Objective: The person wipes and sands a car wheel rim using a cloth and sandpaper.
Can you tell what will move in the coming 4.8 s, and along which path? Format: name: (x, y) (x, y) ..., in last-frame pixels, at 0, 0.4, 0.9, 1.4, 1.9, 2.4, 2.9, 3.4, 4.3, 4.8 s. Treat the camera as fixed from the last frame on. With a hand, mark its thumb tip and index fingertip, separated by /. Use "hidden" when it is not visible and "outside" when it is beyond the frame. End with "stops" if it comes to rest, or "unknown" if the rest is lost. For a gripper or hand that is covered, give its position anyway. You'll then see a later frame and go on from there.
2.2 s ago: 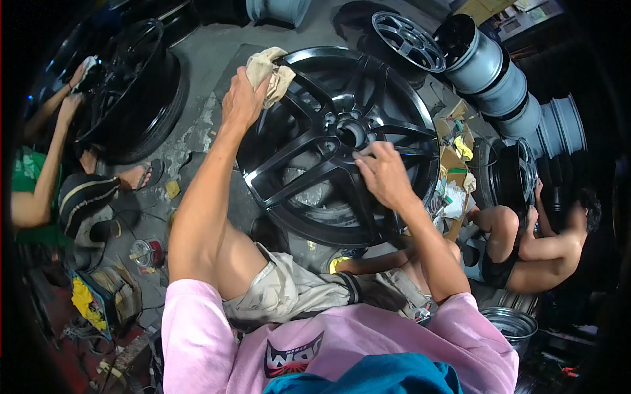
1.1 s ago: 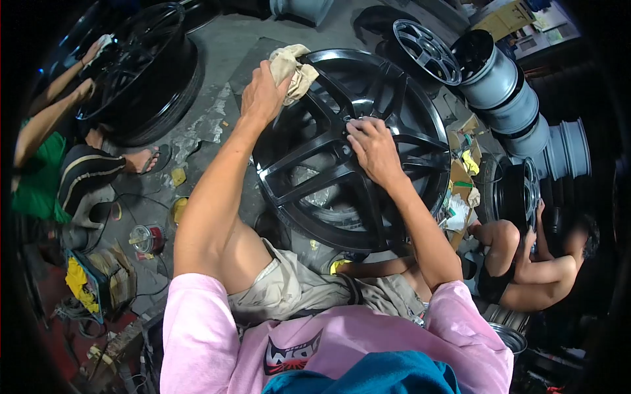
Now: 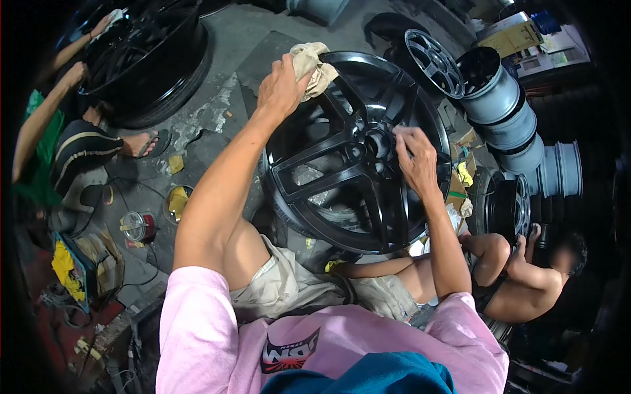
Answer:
beige cloth: (313, 68) (313, 67) (313, 67) (313, 68) (311, 68) (309, 68) (386, 123) (409, 171) (375, 126) (375, 126)
small piece of sandpaper: (399, 131) (377, 123) (375, 124) (365, 131) (374, 125) (375, 175) (451, 223) (448, 179) (432, 171) (414, 162)
left hand: (312, 72)/(289, 61) (313, 71)/(291, 59) (313, 73)/(289, 60) (313, 73)/(291, 61) (311, 73)/(290, 61) (308, 71)/(289, 59) (383, 157)/(386, 133) (419, 156)/(413, 147) (400, 218)/(396, 203) (392, 256)/(384, 242)
right hand: (398, 138)/(396, 134) (375, 135)/(376, 125) (375, 129)/(376, 123) (367, 146)/(365, 133) (379, 143)/(374, 129) (371, 189)/(370, 178) (452, 230)/(446, 222) (441, 185)/(441, 179) (423, 179)/(424, 171) (400, 178)/(401, 170)

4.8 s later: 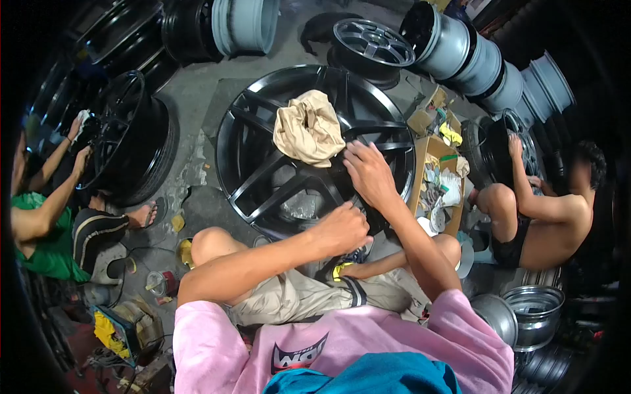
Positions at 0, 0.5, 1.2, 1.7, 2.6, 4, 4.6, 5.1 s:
small piece of sandpaper: (356, 144) (379, 219) (368, 172) (419, 143) (381, 144) (358, 178) (354, 231) (318, 238)
left hand: (368, 241)/(356, 230) (336, 192)/(334, 177) (331, 259)/(332, 228) (293, 214)/(285, 210) (236, 205)/(253, 221) (214, 115)/(210, 124) (308, 214)/(275, 162) (287, 223)/(262, 175)
right hand: (348, 164)/(348, 157) (377, 232)/(375, 221) (367, 173)/(366, 178) (421, 145)/(418, 149) (379, 142)/(385, 147) (362, 193)/(353, 182) (356, 243)/(353, 233) (319, 245)/(319, 238)

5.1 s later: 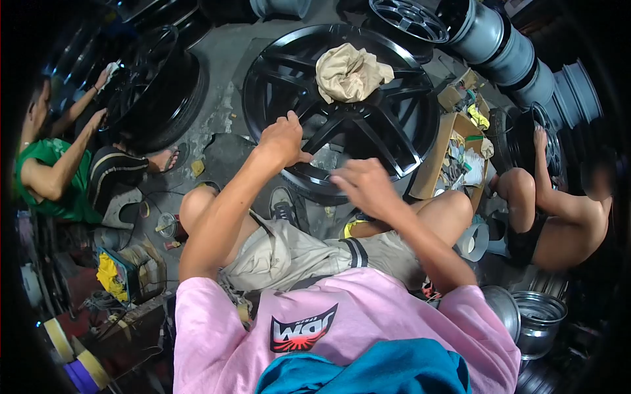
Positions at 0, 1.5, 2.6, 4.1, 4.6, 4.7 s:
beige cloth: (351, 74) (351, 74) (409, 162) (343, 78) (339, 47) (354, 29)
small piece of sandpaper: (337, 174) (402, 184) (429, 192) hidden (326, 129) (325, 125)
left hand: (307, 160)/(288, 112) (361, 200)/(357, 177) (408, 173)/(403, 164) (342, 159)/(339, 144) (328, 140)/(327, 118) (328, 135)/(327, 112)
right hand: (337, 181)/(337, 175) (400, 197)/(400, 186) (448, 168)/(437, 173) (348, 76)/(361, 73) (352, 32)/(362, 34) (359, 18)/(373, 18)

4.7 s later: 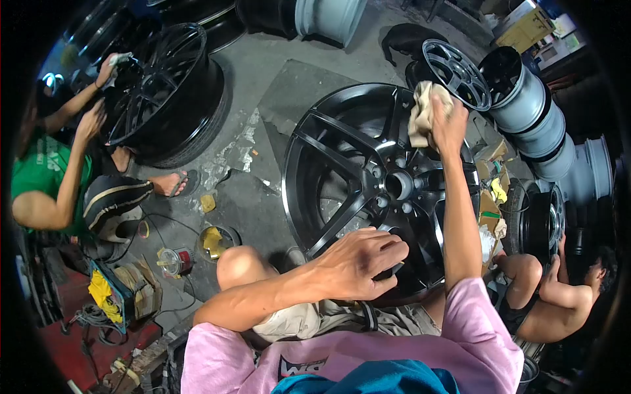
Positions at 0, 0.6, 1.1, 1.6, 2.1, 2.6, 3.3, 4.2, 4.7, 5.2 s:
beige cloth: (427, 111) (364, 88) (481, 208) (392, 322) (480, 296) (430, 236) (433, 247) (432, 305) (477, 328) (423, 271)
small piece of sandpaper: (388, 270) (418, 244) (406, 256) (435, 283) (342, 295) (195, 313) (232, 307) hidden hidden hidden
black five double-spoke wheel rim: (381, 187) (381, 187) (381, 187) (381, 187) (381, 187) (385, 181) (387, 181) (390, 200) (385, 193) (384, 190)
left hand: (388, 280)/(395, 258) (417, 249)/(420, 234) (407, 257)/(409, 246) (436, 288)/(434, 281) (353, 300)/(343, 301) (198, 304)/(198, 317) (240, 302)/(237, 302) (392, 321)/(388, 303) (407, 313)/(410, 292) (418, 325)/(407, 309)
right hand: (435, 97)/(447, 98) (311, 108)/(320, 92) (477, 195)/(474, 186) (399, 310)/(403, 298) (490, 297)/(483, 280) (420, 220)/(439, 211) (427, 235)/(441, 224) (415, 305)/(415, 297) (496, 301)/(501, 284) (410, 228)/(415, 218)

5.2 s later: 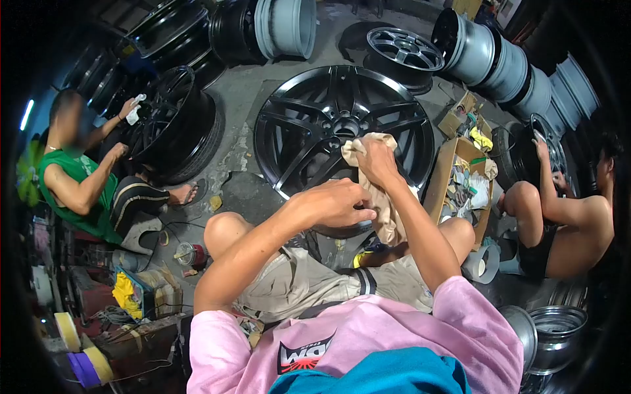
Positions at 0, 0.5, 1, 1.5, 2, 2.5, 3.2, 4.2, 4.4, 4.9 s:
beige cloth: (378, 182) (378, 150) (387, 175) (362, 132) (367, 132) (352, 129) (352, 174) (374, 178) (407, 183) (355, 148)
left hand: (373, 217)/(363, 209) (315, 151)/(299, 146) (331, 179)/(316, 136) (328, 182)/(324, 156) (328, 189)/(321, 157) (316, 184)/(315, 157) (337, 134)/(336, 125) (339, 160)/(331, 140) (330, 187)/(323, 157) (346, 224)/(340, 207)
right hand: (357, 153)/(361, 146) (363, 154)/(364, 133) (386, 173)/(389, 168) (343, 117)/(339, 105) (353, 116)/(345, 111) (349, 141)/(346, 132) (326, 193)/(327, 190) (374, 198)/(373, 196) (416, 175)/(407, 172) (349, 145)/(354, 131)

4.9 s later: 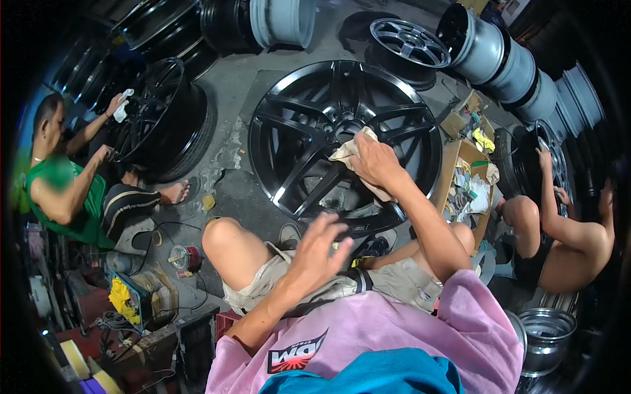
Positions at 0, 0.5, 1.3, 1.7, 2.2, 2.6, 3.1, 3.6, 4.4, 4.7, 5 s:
beige cloth: (359, 158) (402, 243) (391, 289) (353, 253) (392, 217) (376, 221) (149, 277) (238, 306) (237, 293) (238, 293) (228, 289)
left hand: (349, 246)/(343, 226) (365, 248)/(364, 221) (406, 309)/(406, 298) (284, 216)/(281, 234) (355, 247)/(351, 223) (360, 251)/(353, 224) (133, 275)/(134, 255) (230, 302)/(219, 304) (263, 297)/(260, 295) (247, 284)/(246, 286) (221, 286)/(221, 288)
right hand: (353, 155)/(359, 139) (405, 234)/(400, 221) (376, 279)/(367, 239) (429, 253)/(417, 252) (391, 224)/(397, 194) (376, 220)/(379, 200) (347, 204)/(344, 200) (339, 212)/(343, 214) (342, 212)/(347, 214) (339, 212)/(344, 215) (334, 212)/(343, 214)

